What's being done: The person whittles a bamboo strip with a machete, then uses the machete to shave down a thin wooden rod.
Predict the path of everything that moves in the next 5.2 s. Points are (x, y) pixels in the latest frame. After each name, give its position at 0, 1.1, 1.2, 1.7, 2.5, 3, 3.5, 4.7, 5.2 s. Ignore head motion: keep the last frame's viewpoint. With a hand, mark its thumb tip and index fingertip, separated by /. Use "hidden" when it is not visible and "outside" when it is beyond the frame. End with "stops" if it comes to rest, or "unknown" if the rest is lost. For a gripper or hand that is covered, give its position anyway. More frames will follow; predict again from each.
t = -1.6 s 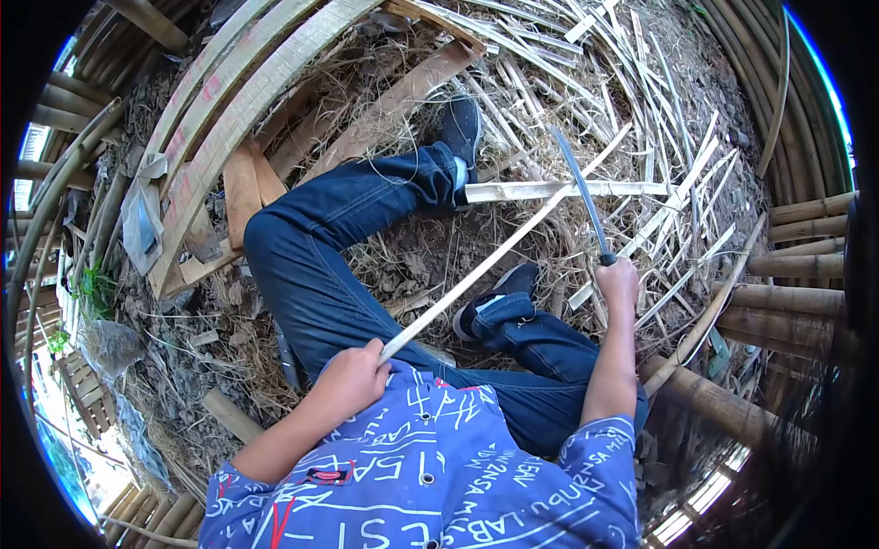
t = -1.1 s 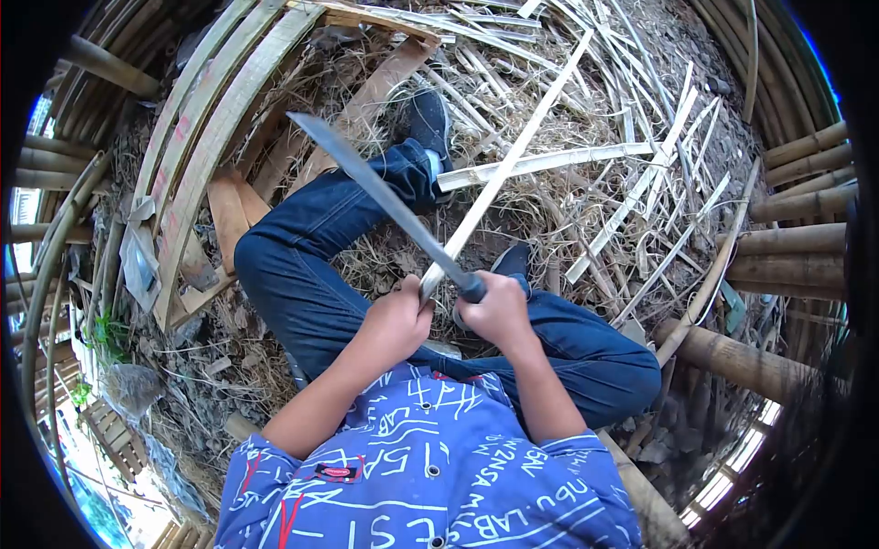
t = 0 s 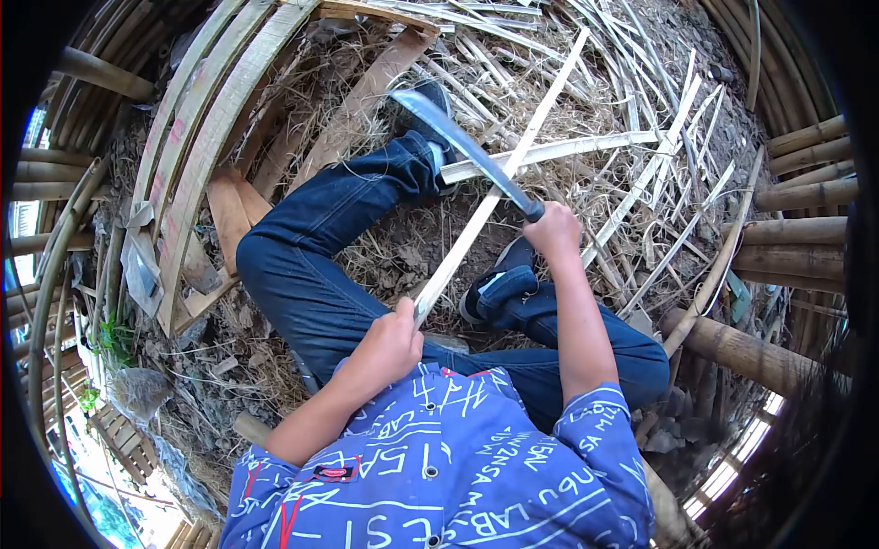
machete with dark handle: (481, 159) (398, 212) (381, 239) (401, 247) (466, 183) (389, 274) (404, 251) (558, 178) (454, 213)
left hand: (416, 328)/(406, 317) (452, 326)/(453, 302) (441, 336)/(434, 321) (422, 347)/(418, 323) (417, 338)/(416, 315) (398, 331)/(400, 310) (401, 333)/(403, 312) (382, 341)/(383, 319) (384, 342)/(382, 319)
right hand: (531, 220)/(541, 214) (467, 306)/(475, 300) (459, 315)/(468, 307) (475, 303)/(482, 296) (501, 263)/(505, 259) (475, 302)/(480, 287) (488, 282)/(496, 270) (585, 242)/(589, 240) (520, 254)/(525, 244)

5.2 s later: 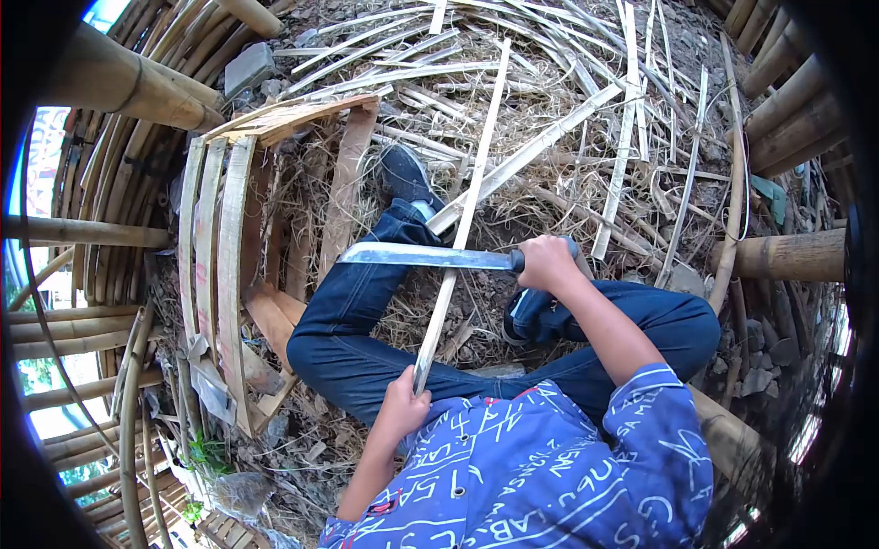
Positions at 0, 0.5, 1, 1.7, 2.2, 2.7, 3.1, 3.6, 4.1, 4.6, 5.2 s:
machete with dark handle: (453, 258) (492, 191) (458, 248) (527, 178) (576, 129) (584, 131) (507, 187) (618, 112) (682, 104) (679, 110) (556, 153)
long thin bamboo strip: (468, 213) (465, 219) (469, 222) (490, 252) (510, 256) (501, 222) (473, 203) (521, 249) (564, 280) (547, 254) (482, 236)
left hand: (428, 392)/(422, 372) (420, 397)/(417, 380) (426, 405)/(423, 387) (412, 440)/(409, 423) (385, 458)/(383, 448) (380, 422)/(380, 410) (383, 409)/(381, 394) (387, 450)/(386, 440) (371, 476)/(364, 466) (345, 433)/(340, 422) (338, 434)/(334, 432)
right hand: (526, 270)/(529, 258) (555, 214)/(560, 204) (540, 260)/(541, 246) (579, 204)/(584, 196) (627, 173)/(633, 169) (624, 200)/(627, 198) (574, 239)/(580, 230) (658, 166)/(664, 166) (705, 164)/(708, 165) (712, 174)/(715, 180) (624, 213)/(630, 209)

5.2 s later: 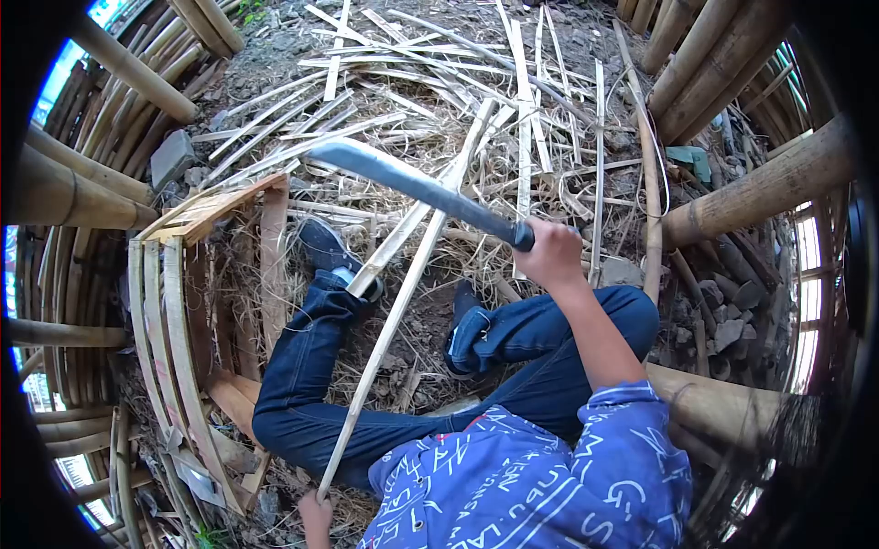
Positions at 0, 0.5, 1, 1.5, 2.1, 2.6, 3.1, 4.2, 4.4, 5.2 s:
machete with dark handle: (442, 198) (417, 264) (463, 181) (466, 194) (505, 171) (468, 179) (466, 187) (560, 116) (554, 120) (556, 156)
long thin bamboo strip: (409, 285) (388, 283) (398, 291) (417, 295) (417, 293) (419, 294) (424, 295) (437, 298) (387, 249) (397, 263)
left hand: (324, 498)/(319, 497) (329, 493)/(328, 495) (332, 490)/(330, 491) (329, 488)/(327, 489) (327, 485)/(325, 487) (328, 484)/(325, 485) (328, 487)/(325, 488) (324, 482)/(321, 481) (331, 480)/(327, 474) (329, 481)/(327, 484)
right hand: (520, 234)/(526, 229) (505, 274)/(509, 263) (532, 210)/(536, 201) (542, 224)/(545, 213) (567, 197)/(570, 186) (533, 217)/(537, 212) (541, 213)/(541, 207) (596, 168)/(600, 165) (601, 178)/(607, 173) (567, 202)/(572, 209)

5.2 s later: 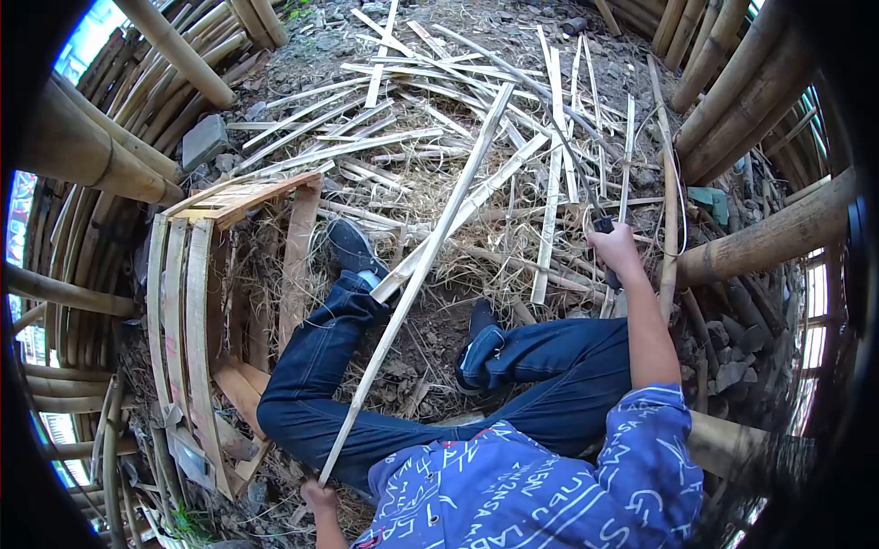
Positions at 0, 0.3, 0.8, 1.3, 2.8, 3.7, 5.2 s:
machete with dark handle: (586, 189) (563, 208) (450, 265) (429, 305) (406, 315) (372, 352) (369, 368)
long thin bamboo strip: (419, 274) (383, 284) (417, 301) (408, 300) (400, 299) stops
left hand: (324, 479)/(322, 481) (330, 449)/(324, 457) (393, 429)/(399, 407) (386, 446)/(390, 438) (381, 440)/(380, 430) (395, 442)/(387, 433) (398, 446)/(385, 431)
right hand: (592, 234)/(595, 241) (540, 281)/(543, 282) (465, 351)/(472, 351) (450, 370)/(454, 368) (449, 394)/(449, 387) (445, 369)/(449, 358) (448, 371)/(449, 361)

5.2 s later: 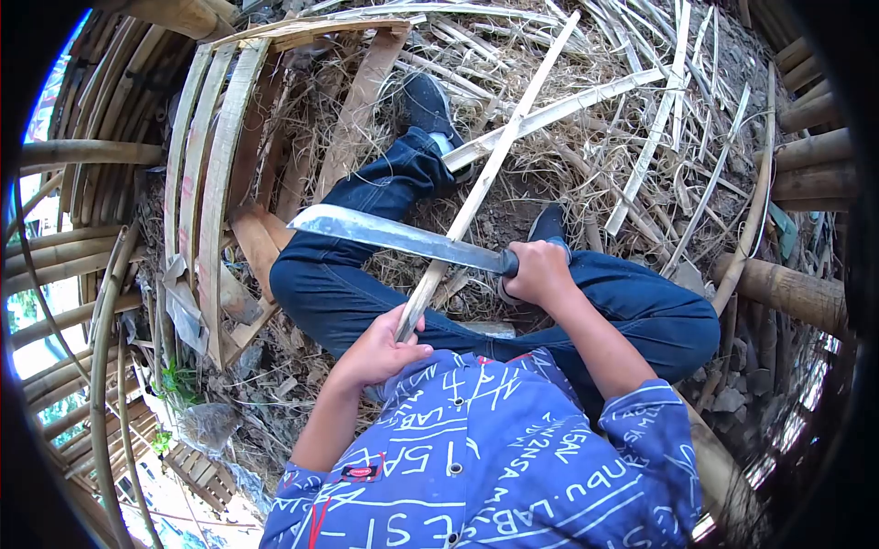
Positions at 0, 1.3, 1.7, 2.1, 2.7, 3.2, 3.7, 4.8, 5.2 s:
machete with dark handle: (419, 243) (496, 142) (392, 284) (500, 144) (482, 162) (395, 274) (480, 170) (416, 227) (456, 177)
long thin bamboo strip: (486, 178) (485, 183) (483, 182) (487, 183) (486, 192) (480, 193) stops
left hand: (433, 348)/(422, 325) (439, 361)/(425, 335) (433, 352)/(421, 329) (441, 361)/(427, 337) (440, 364)/(428, 341) (444, 351)/(431, 330) (438, 360)/(426, 338) (439, 345)/(428, 329) (438, 354)/(425, 338)
right hand: (508, 273)/(513, 261) (548, 204)/(554, 199) (489, 306)/(491, 290) (552, 212)/(558, 205) (542, 225)/(547, 217) (492, 304)/(496, 290) (540, 228)/(547, 219) (510, 267)/(513, 258) (536, 228)/(542, 219)

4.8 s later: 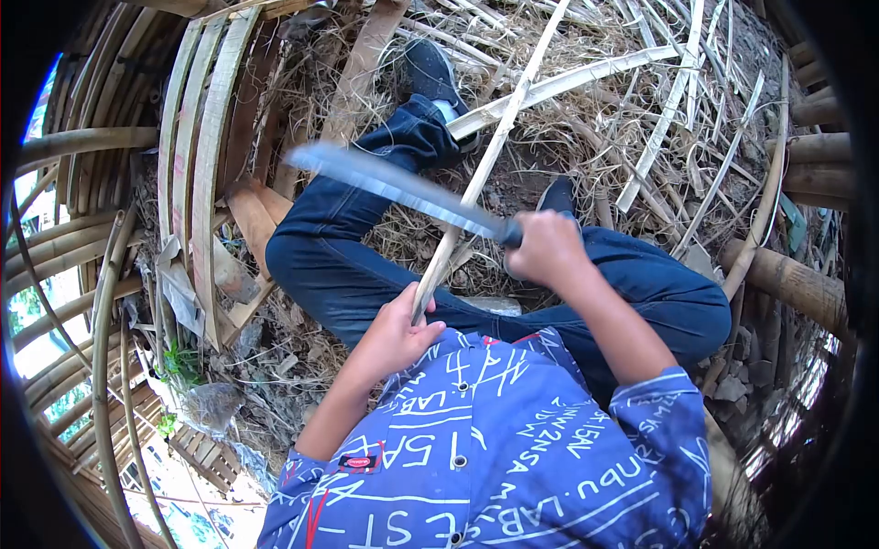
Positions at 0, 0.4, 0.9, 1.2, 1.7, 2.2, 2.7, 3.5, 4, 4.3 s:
machete with dark handle: (419, 198) (461, 145) (447, 143) (439, 165) (438, 168) (512, 101) (390, 256) (410, 244) (421, 212) (431, 210)
right hand: (519, 242)/(522, 232) (546, 201)/(552, 191) (535, 202)/(538, 193) (532, 208)/(537, 197) (526, 219)/(530, 210) (566, 167)/(573, 162) (492, 278)/(499, 263) (513, 267)/(518, 255) (520, 230)/(527, 215) (527, 229)/(533, 213)

